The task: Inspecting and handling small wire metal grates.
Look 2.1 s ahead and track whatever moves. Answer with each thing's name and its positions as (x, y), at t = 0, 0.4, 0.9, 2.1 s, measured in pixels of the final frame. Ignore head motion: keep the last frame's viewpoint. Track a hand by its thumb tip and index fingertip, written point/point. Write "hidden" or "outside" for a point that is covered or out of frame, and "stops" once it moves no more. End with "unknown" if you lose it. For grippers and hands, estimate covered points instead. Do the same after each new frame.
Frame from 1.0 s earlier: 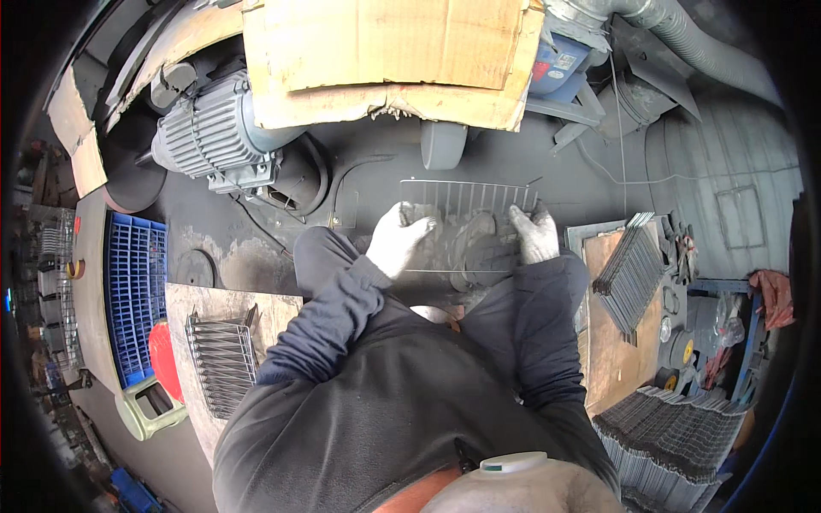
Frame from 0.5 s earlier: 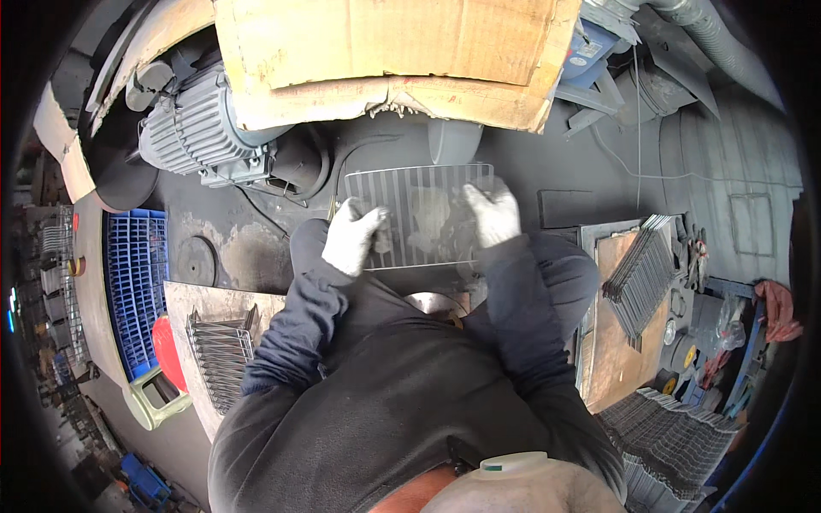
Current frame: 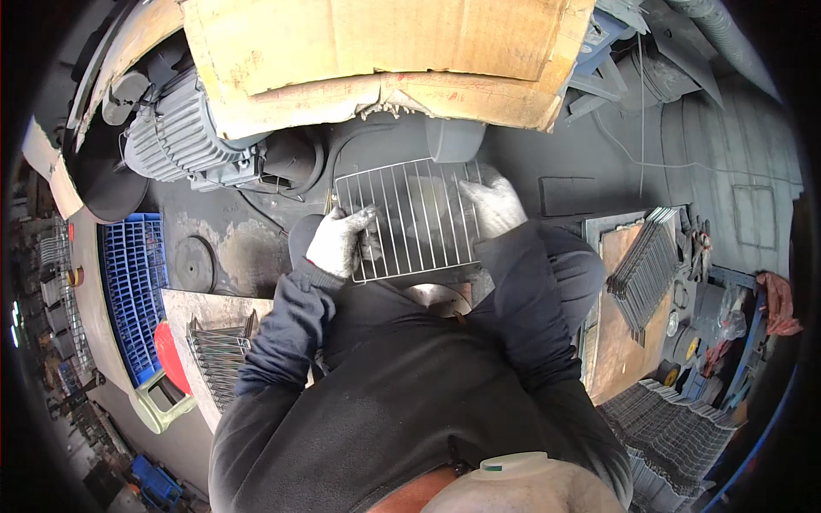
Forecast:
small wire metal grate: (410, 219) (456, 213) (519, 233) (413, 199)
left hand: (370, 213)/(374, 211) (404, 203)/(411, 200) (481, 215)/(485, 213) (378, 206)/(371, 207)
right hand: (464, 183)/(465, 176) (515, 191)/(510, 172) (590, 225)/(588, 199) (454, 171)/(460, 162)

